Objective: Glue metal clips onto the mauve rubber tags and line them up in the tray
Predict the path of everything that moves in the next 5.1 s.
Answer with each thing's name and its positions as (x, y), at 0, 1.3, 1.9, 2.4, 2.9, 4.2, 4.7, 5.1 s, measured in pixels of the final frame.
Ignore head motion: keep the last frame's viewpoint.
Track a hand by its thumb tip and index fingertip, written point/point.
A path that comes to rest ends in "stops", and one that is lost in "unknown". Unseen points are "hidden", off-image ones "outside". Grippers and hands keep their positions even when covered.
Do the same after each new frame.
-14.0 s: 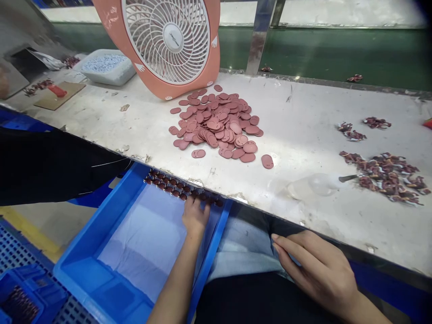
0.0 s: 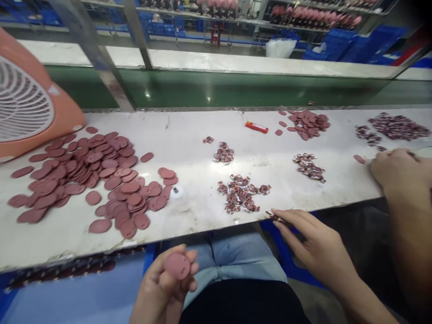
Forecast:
mauve oval rubber tag: (178, 265) (190, 292) (184, 294) (174, 323) (167, 316) (147, 278) (117, 285) (111, 275)
small brown and white clip piece: (273, 216) (197, 297) (190, 307) outside outside (137, 305) (98, 310) (103, 288)
left hand: (181, 261)/(184, 249) (182, 291)/(198, 300) (177, 298)/(193, 305) outside/(186, 314) outside/(182, 322) (132, 322)/(139, 314) (107, 295)/(112, 297) (115, 273)/(116, 274)
right hand: (279, 224)/(270, 213) (206, 294)/(196, 309) (202, 293)/(184, 316) unknown

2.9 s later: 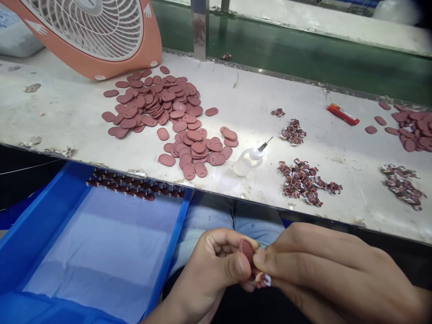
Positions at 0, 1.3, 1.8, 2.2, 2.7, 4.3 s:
clear glue bottle with needle tip: (249, 161) (249, 161) (249, 161) (249, 161) (249, 161) (251, 207)
mauve oval rubber tag: (246, 253) (212, 213) (165, 210) (153, 202) (153, 200) hidden
small brown and white clip piece: (263, 279) (203, 231) (151, 221) (146, 208) (147, 206) hidden
left hand: (250, 263)/(256, 264) (202, 242)/(197, 238) (159, 213)/(159, 217) (156, 202)/(155, 203) (158, 200)/(154, 202) (217, 220)/(203, 211)
right hand: (276, 269)/(258, 273) (220, 235)/(214, 230) (199, 249)/(194, 243) (231, 230)/(222, 228) (233, 226)/(226, 223) (224, 221)/(233, 203)

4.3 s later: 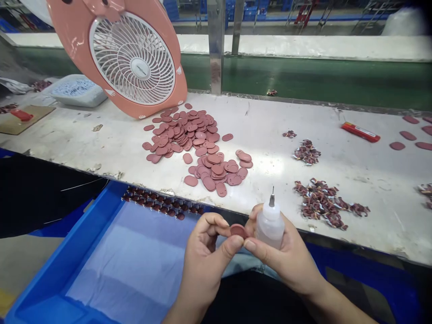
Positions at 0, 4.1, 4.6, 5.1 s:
clear glue bottle with needle tip: (269, 226) (279, 187) (263, 186) (263, 186)
right hand: (246, 238)/(253, 222) (276, 204)/(275, 171) (355, 194)/(349, 186) (391, 229)/(362, 211)

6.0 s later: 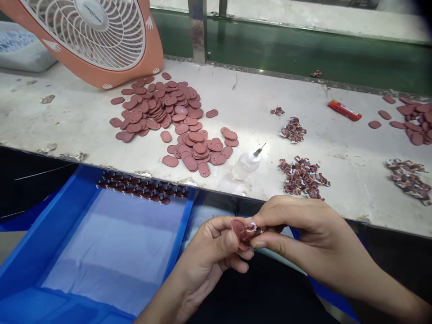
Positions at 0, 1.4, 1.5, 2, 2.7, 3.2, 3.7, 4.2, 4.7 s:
mauve oval rubber tag: (239, 230) (237, 237) (237, 237) (237, 238) (230, 239) (216, 210) (168, 204) (168, 203) hidden
small brown and white clip piece: (252, 230) (248, 253) (248, 253) (248, 253) (242, 251) (206, 224) (158, 212) (163, 208) hidden
left hand: (236, 233)/(246, 230) (242, 252)/(246, 235) (242, 252)/(246, 235) (238, 252)/(246, 236) (221, 245)/(243, 232) (217, 231)/(209, 231) (169, 207)/(167, 208) (173, 203)/(171, 205) (185, 193)/(178, 184)
right hand: (253, 238)/(250, 233) (255, 251)/(246, 248) (255, 250)/(246, 248) (251, 299)/(242, 243) (250, 252)/(240, 250) (223, 229)/(215, 223) (229, 245)/(222, 246) (232, 236)/(224, 236) (258, 194)/(269, 175)

